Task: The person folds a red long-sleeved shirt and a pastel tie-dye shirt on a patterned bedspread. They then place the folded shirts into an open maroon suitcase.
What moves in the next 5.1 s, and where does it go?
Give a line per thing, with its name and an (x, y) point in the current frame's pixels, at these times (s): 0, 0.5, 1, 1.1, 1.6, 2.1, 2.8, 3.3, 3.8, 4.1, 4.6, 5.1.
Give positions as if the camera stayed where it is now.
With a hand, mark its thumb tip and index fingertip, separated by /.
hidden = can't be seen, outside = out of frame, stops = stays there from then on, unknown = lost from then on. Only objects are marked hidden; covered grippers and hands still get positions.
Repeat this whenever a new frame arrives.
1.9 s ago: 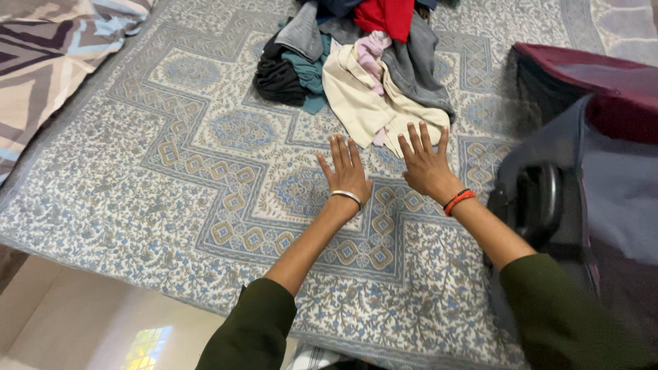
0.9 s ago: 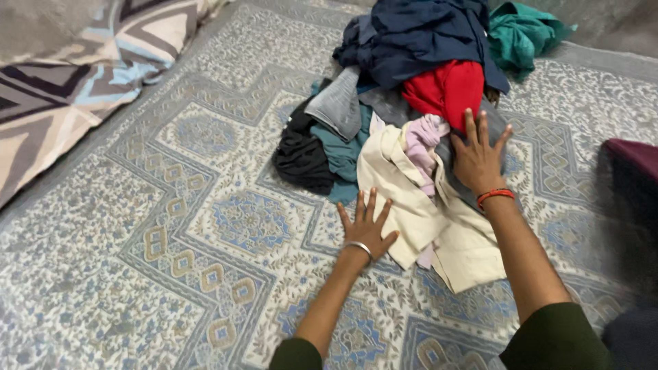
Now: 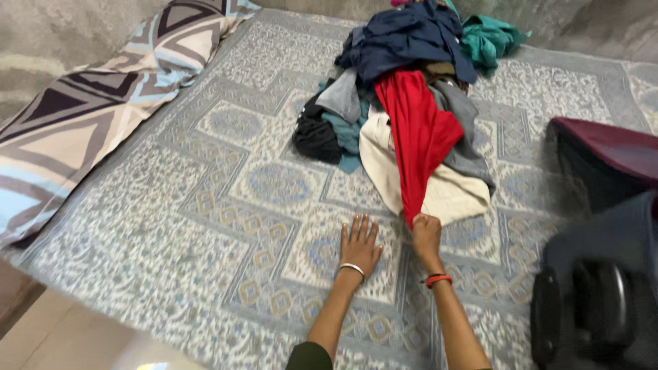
red polo shirt with white-striped trim: (416, 134) (420, 184) (418, 217) (414, 215) (419, 204) (405, 196) (440, 171) (393, 253) (387, 249) (371, 248) (369, 254) (367, 261)
left hand: (381, 247)/(374, 221) (375, 274)/(367, 246) (419, 281)/(394, 247) (425, 283)/(400, 245) (432, 250)/(421, 215) (432, 211)/(449, 207) (375, 112)/(371, 110) (347, 295)/(333, 273) (293, 246)/(291, 242) (245, 289)/(243, 280) (235, 308)/(241, 291) (304, 292)/(308, 288)
right hand: (421, 219)/(415, 230) (438, 325)/(436, 327) (450, 353)/(447, 351) (452, 335)/(450, 325) (443, 247)/(457, 221) (427, 237)/(435, 228) (542, 156)/(537, 153) (479, 328)/(481, 311) (472, 331)/(467, 310) (470, 333)/(464, 310) (482, 345)/(480, 342) (425, 299)/(422, 289)

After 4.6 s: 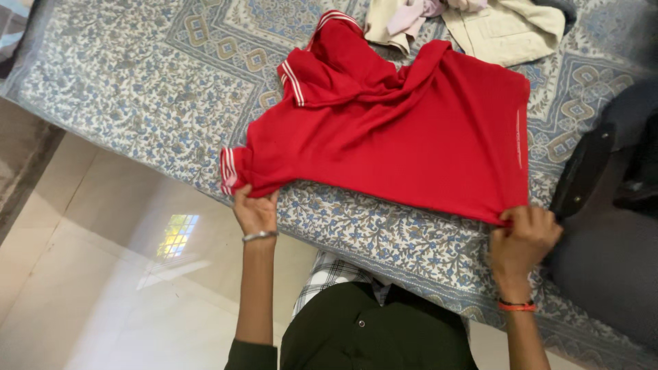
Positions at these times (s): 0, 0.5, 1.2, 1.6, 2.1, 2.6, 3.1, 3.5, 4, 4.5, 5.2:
red polo shirt with white-striped trim: (396, 128) (394, 135) (389, 128) (390, 132) (384, 131) (396, 130) (398, 95) (406, 90) (407, 101) (415, 148) (412, 120)
left hand: (249, 183)/(254, 167) (321, 167)/(325, 164) (300, 25)/(295, 21) (312, 83)/(316, 43) (292, 48)/(289, 24) (301, 40)/(298, 42) outside (283, 77)/(256, 60) (293, 151)/(286, 150) (308, 224)/(307, 223) (290, 164)/(293, 152)
right hand: (507, 223)/(506, 220) (457, 177)/(455, 167) (524, 95)/(526, 83) (506, 113)/(519, 100) (500, 139)/(503, 119) (537, 109)/(536, 109) (522, 41)/(546, 19) (459, 131)/(469, 109) (495, 184)/(496, 176) (520, 237)/(518, 219) (539, 181)/(550, 168)

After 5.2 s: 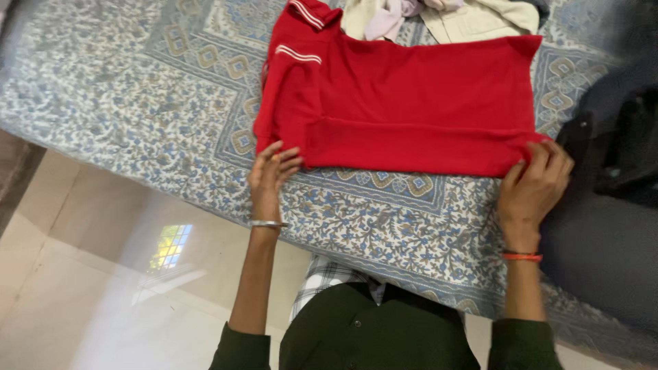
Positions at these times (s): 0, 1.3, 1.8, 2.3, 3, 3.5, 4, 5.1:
red polo shirt with white-striped trim: (396, 108) (401, 113) (394, 122) (365, 130) (379, 119) (380, 104) (371, 106) (385, 141)
left hand: (275, 156)/(279, 144) (261, 172)/(255, 159) (269, 154)/(258, 154) (256, 162)/(231, 158) (269, 72)/(275, 74) (269, 85)/(264, 101) (254, 71)/(239, 52) (316, 116)/(322, 98)
right hand: (521, 162)/(531, 148) (441, 157)/(449, 150) (270, 76)/(261, 74) (264, 75)/(243, 68) outside outside (318, 48)/(299, 18) (515, 99)/(523, 92)

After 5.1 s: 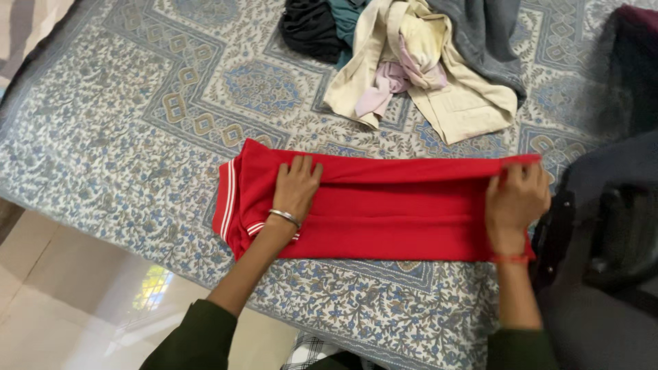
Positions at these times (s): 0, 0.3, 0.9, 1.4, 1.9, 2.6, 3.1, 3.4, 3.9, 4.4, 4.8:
red polo shirt with white-striped trim: (375, 208) (371, 209) (376, 209) (375, 216) (375, 223) (378, 215) (374, 213) (374, 213) (369, 209) (327, 212) (309, 208)
left hand: (307, 183)/(314, 166) (305, 187)/(310, 174) (266, 217)/(243, 203) (250, 211)/(253, 216) (255, 253)/(240, 247) (232, 238)/(234, 241) (249, 241)/(246, 229) (379, 224)/(376, 200) (407, 217)/(397, 188) (333, 189)/(363, 171) (221, 190)/(255, 169)
right hand: (501, 180)/(508, 174) (496, 203)/(503, 200) (342, 245)/(333, 225) (305, 226)/(304, 215) (295, 237)/(294, 224) (299, 254)/(294, 238) (372, 243)/(376, 222) (492, 219)/(524, 213) (495, 200)/(518, 200) (383, 204)/(386, 171) (270, 214)/(280, 177)

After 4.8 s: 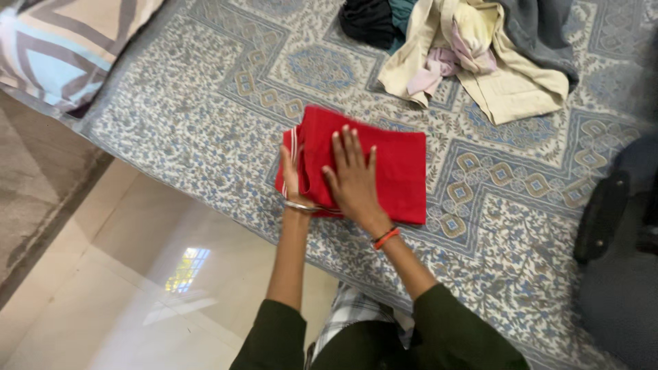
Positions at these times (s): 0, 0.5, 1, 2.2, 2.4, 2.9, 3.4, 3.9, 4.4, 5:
red polo shirt with white-striped trim: (358, 170) (356, 167) (477, 209) (461, 202) (465, 199) (459, 200) (452, 196) (512, 179) (474, 193) (473, 194)
left hand: (283, 147)/(312, 133) (364, 158)/(356, 137) (494, 194)/(496, 172) (467, 228)/(457, 193) (468, 226)/(457, 190) (488, 225)/(460, 185) (455, 220)/(443, 180) (484, 215)/(477, 176) (418, 220)/(431, 215) (470, 212)/(456, 198)
right hand: (325, 168)/(337, 134) (410, 173)/(420, 160) (525, 211)/(531, 182) (460, 169)/(464, 146) (548, 195)/(539, 185) (491, 202)/(489, 198) (517, 181)/(508, 181) (511, 208)/(515, 185) (491, 234)/(496, 203) (480, 232)/(490, 213)

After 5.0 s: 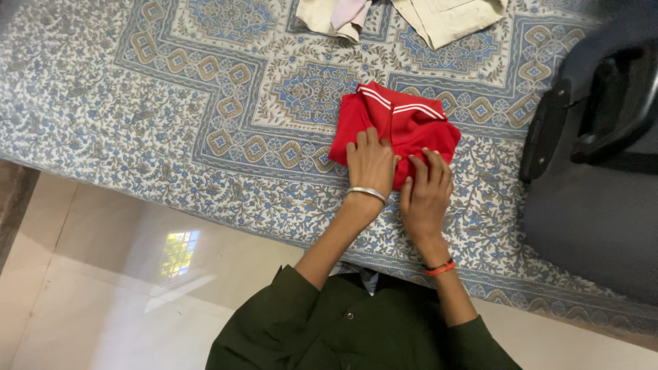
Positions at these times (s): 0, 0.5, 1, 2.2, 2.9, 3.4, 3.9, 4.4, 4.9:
left hand: (398, 157)/(382, 146) (377, 144)/(374, 126) (369, 146)/(372, 140) (374, 148)/(371, 146) (386, 157)/(382, 157) (386, 155)/(381, 161) (384, 156)/(383, 158) (395, 155)/(381, 162) (381, 157)/(375, 158)
right hand: (408, 178)/(414, 157) (403, 182)/(408, 166) (372, 156)/(384, 153) (392, 157)/(396, 157) (395, 159)/(402, 155) (392, 161)/(399, 154) (394, 159)/(399, 153) (380, 164)/(393, 153) (388, 160)/(396, 156)

